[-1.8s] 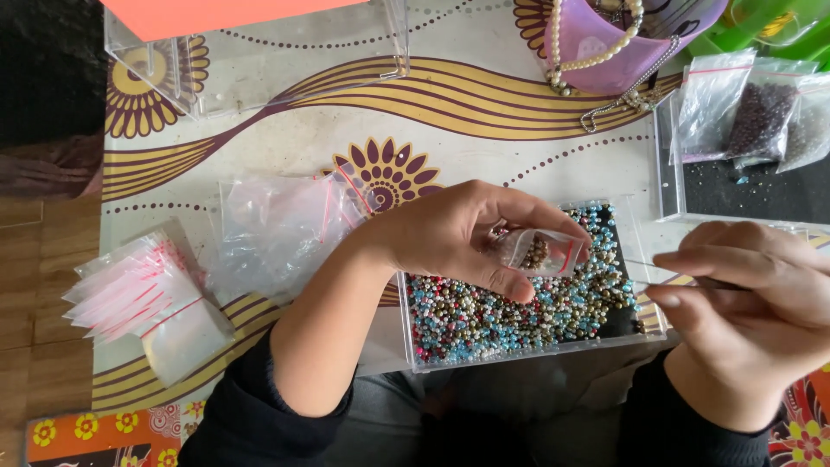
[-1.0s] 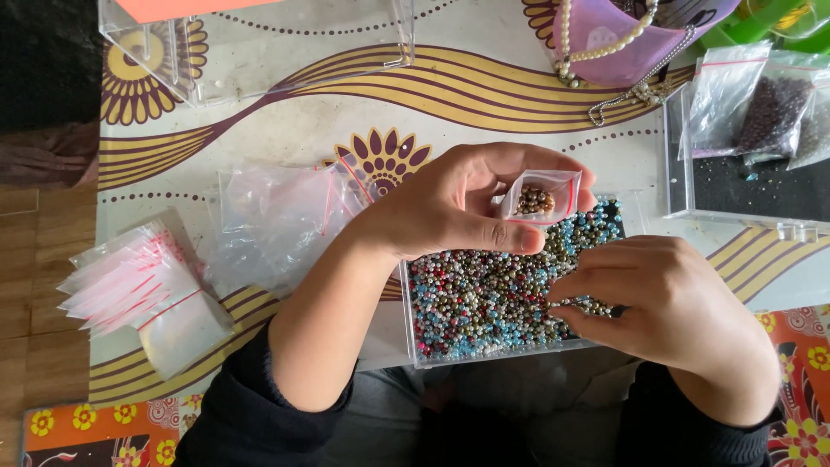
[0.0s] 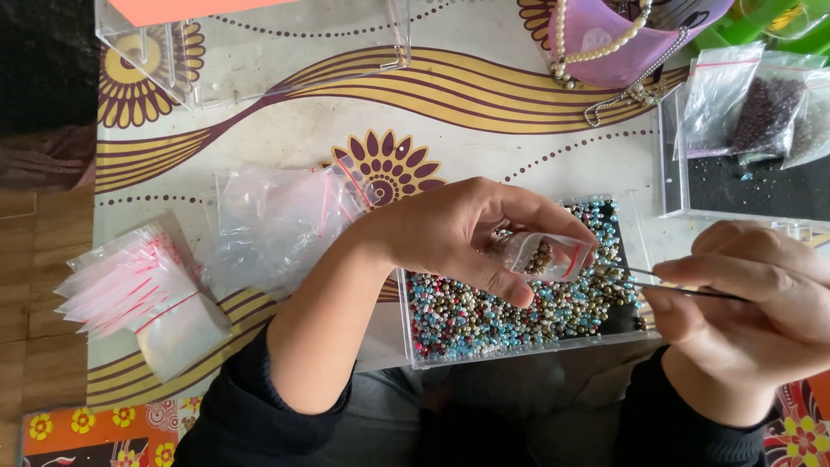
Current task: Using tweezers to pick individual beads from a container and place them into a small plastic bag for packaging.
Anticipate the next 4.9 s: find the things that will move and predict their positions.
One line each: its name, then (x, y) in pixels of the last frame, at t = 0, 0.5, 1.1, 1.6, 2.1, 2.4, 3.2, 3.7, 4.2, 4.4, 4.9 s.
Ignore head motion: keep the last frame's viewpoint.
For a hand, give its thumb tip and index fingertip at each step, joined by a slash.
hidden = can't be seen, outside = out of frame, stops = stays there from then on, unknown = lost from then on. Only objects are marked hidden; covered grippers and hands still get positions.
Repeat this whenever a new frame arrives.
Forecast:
small zip bag of gold beads: (543, 257) (542, 252) (539, 247) (539, 249) (539, 254) (536, 203) (501, 160) (501, 162) (504, 162) (503, 165) (535, 248)
black tweezers: (674, 285) (677, 280) (580, 279) (581, 281) (660, 276) (709, 257) (509, 315) (493, 306) (472, 322) (468, 327) (674, 277)
left hand: (520, 311)/(582, 247) (524, 306)/(584, 239) (522, 300)/(578, 235) (522, 299)/(579, 236) (524, 309)/(582, 239) (521, 245)/(579, 184) (504, 188)/(544, 122) (504, 191)/(543, 126) (507, 193)/(545, 128) (505, 195)/(546, 130) (531, 300)/(575, 233)
right hand: (640, 288)/(676, 271) (647, 298)/(653, 262) (578, 298)/(580, 280) (574, 296)/(581, 287) (605, 277)/(638, 256) (707, 258)/(705, 243) (537, 345)/(525, 330) (489, 318)/(489, 302) (474, 326)/(465, 313) (473, 329)/(464, 318) (642, 290)/(666, 290)

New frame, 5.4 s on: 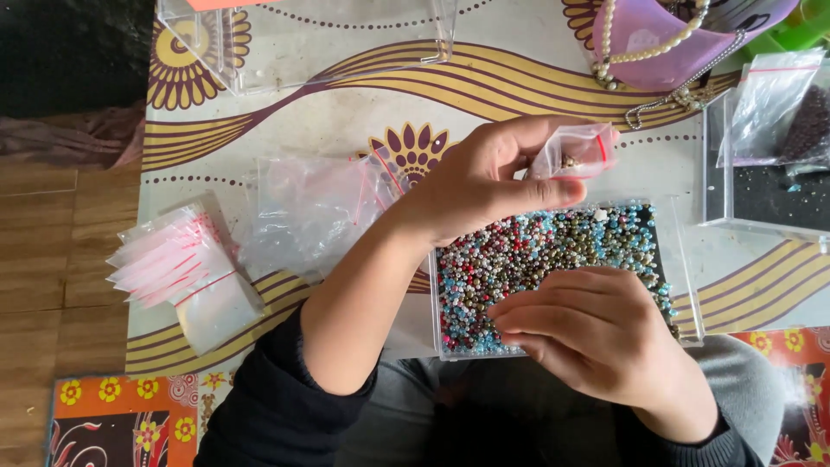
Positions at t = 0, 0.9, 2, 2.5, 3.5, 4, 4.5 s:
small zip bag of gold beads: (572, 154) (572, 152) (497, 202) (378, 225) (413, 200) (414, 228) (435, 277)
black tweezers: (510, 330) (544, 328) (667, 266) (588, 237) (563, 201) (553, 225) (487, 272)
left hand: (574, 202)/(602, 137) (573, 199)/(603, 137) (494, 185)/(537, 183) (409, 230)/(398, 214) (440, 211)/(429, 193) (434, 235)/(426, 219) (460, 286)/(449, 266)
right hand: (506, 334)/(506, 320) (553, 341)/(562, 333) (674, 272)/(681, 258) (588, 238)/(590, 232) (563, 204)/(575, 193) (556, 232)/(556, 227) (498, 275)/(492, 272)

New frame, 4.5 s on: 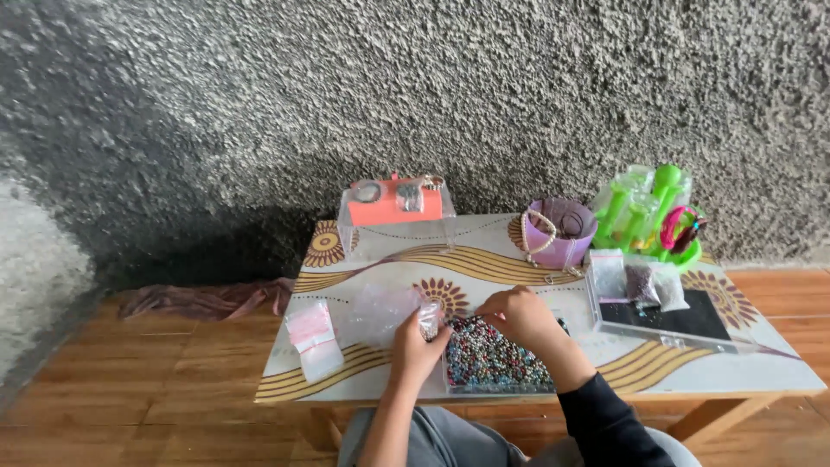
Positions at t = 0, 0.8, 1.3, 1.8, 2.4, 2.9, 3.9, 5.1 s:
small zip bag of gold beads: (429, 320) (417, 291) (397, 282) (438, 202) (502, 268) (504, 252) (527, 290) (505, 253)
black tweezers: (477, 317) (519, 294) (522, 299) (506, 359) (527, 334) (526, 331) (623, 321) (503, 318)
left hand: (452, 329)/(442, 310) (443, 302)/(430, 280) (427, 287)/(415, 268) (475, 211)/(471, 200) (534, 297)/(534, 276) (537, 278)/(531, 258) (544, 312)/(551, 291) (538, 298)/(543, 260)
right hand: (487, 320)/(482, 317) (536, 299)/(522, 294) (541, 303)/(529, 302) (498, 373)/(489, 358) (525, 354)/(527, 335) (518, 343)/(519, 328) (593, 317)/(613, 307) (495, 336)/(494, 319)

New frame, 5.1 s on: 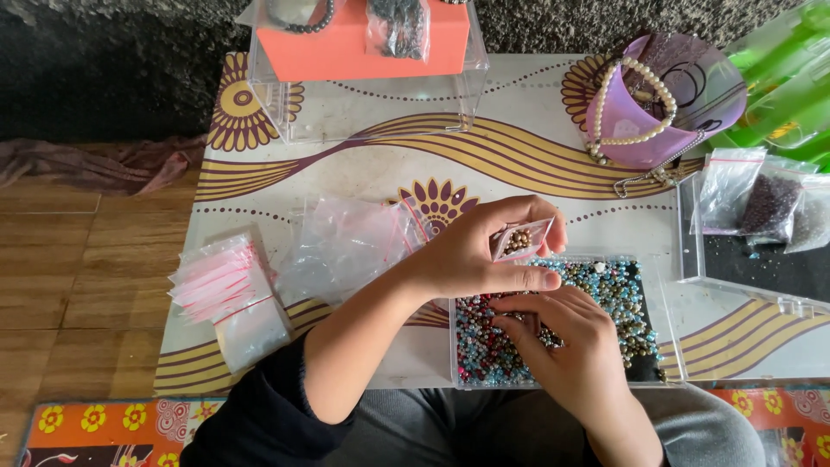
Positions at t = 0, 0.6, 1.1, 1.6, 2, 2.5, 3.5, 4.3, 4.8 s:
small zip bag of gold beads: (520, 241) (532, 267) (524, 245) (528, 254) (531, 262) (526, 240) (523, 242) (524, 240) (527, 247)
black tweezers: (511, 309) (615, 317) (518, 319) (582, 329) (634, 345) (526, 319) (562, 326) (528, 322) (533, 327)
left hand: (551, 286)/(558, 250) (556, 313)/(559, 272) (557, 279)/(555, 256) (555, 288)/(559, 259) (556, 297)/(560, 270) (554, 275)/(557, 250) (553, 278)/(557, 252) (554, 278)/(560, 248) (554, 282)/(556, 255)
right hand: (501, 327)/(502, 310) (603, 329)/(629, 312) (507, 328)/(507, 311) (560, 336)/(578, 332) (602, 348)/(622, 340) (516, 333)/(513, 310) (537, 337)/(554, 316) (516, 333)/(515, 313) (522, 338)/(524, 320)

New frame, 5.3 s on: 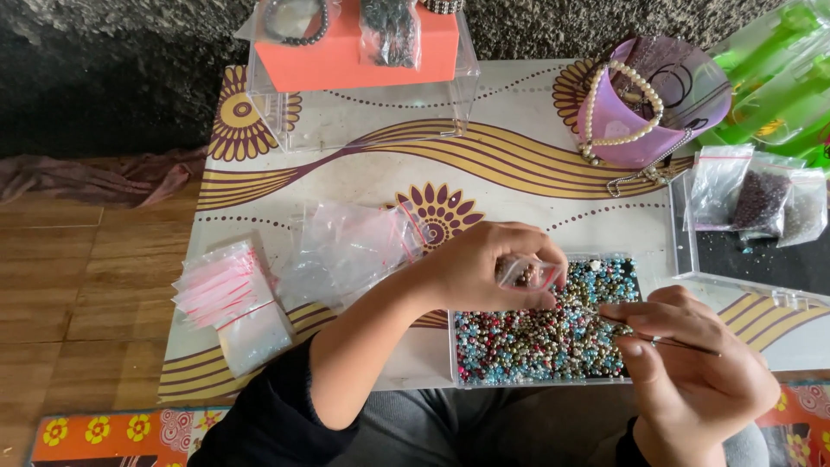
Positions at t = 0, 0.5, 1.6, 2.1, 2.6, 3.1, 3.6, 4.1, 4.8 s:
small zip bag of gold beads: (528, 274) (515, 250) (523, 273) (518, 263) (518, 242) (514, 241) (514, 247) (522, 281) (524, 262)
black tweezers: (648, 336) (547, 317) (662, 342) (597, 337) (535, 319) (536, 320) (554, 325) (666, 332) (572, 303)
left hand: (551, 306)/(555, 281) (541, 285)/(548, 256) (544, 320)/(555, 286) (533, 318)/(555, 274) (524, 293)/(555, 230) (522, 293)/(548, 232) (517, 300)/(552, 234) (514, 336)/(560, 279) (516, 307)/(561, 247)
right hand: (613, 338)/(634, 320) (532, 331)/(533, 314) (624, 335)/(647, 335) (571, 352)/(578, 328) (525, 334)/(526, 315) (522, 334)/(526, 320) (538, 337)/(544, 322) (635, 328)/(660, 319) (566, 316)/(567, 297)

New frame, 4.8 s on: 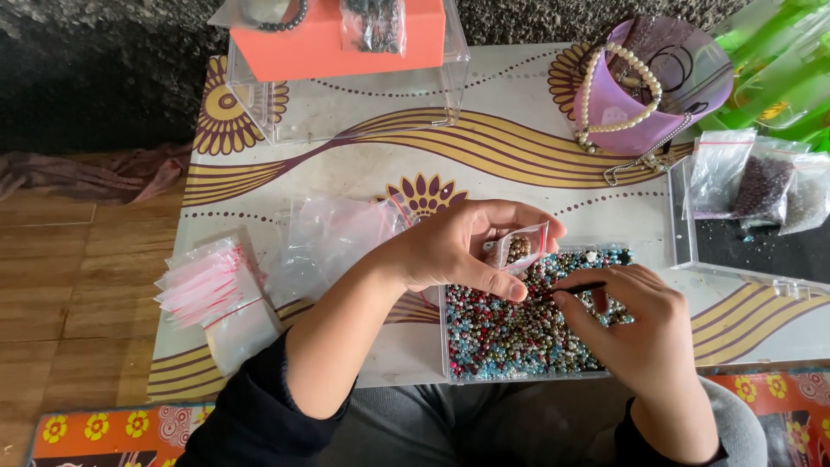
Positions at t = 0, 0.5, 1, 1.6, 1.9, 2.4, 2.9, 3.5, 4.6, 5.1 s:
small zip bag of gold beads: (517, 249) (520, 249) (521, 257) (520, 260) (522, 261) (521, 262) (522, 259) (524, 265) (520, 248) (526, 274)
black tweezers: (569, 291) (560, 292) (581, 294) (560, 288) (557, 291) (560, 292) (552, 289) (665, 319) (522, 318) (662, 324)
left hand: (510, 297)/(557, 233) (510, 296)/(558, 235) (514, 308)/(554, 250) (515, 312)/(555, 254) (515, 313)/(556, 253) (517, 313)/(556, 255) (514, 310)/(555, 251) (521, 317)/(559, 260) (517, 298)/(552, 238) (523, 327)/(562, 268)
right hand: (563, 305)/(564, 285) (555, 304)/(555, 289) (564, 309)/(568, 289) (556, 302)/(556, 285) (553, 305)/(551, 290) (557, 304)/(555, 289) (549, 302)/(546, 284) (626, 309)/(644, 297) (510, 333)/(511, 311) (634, 323)/(658, 320)

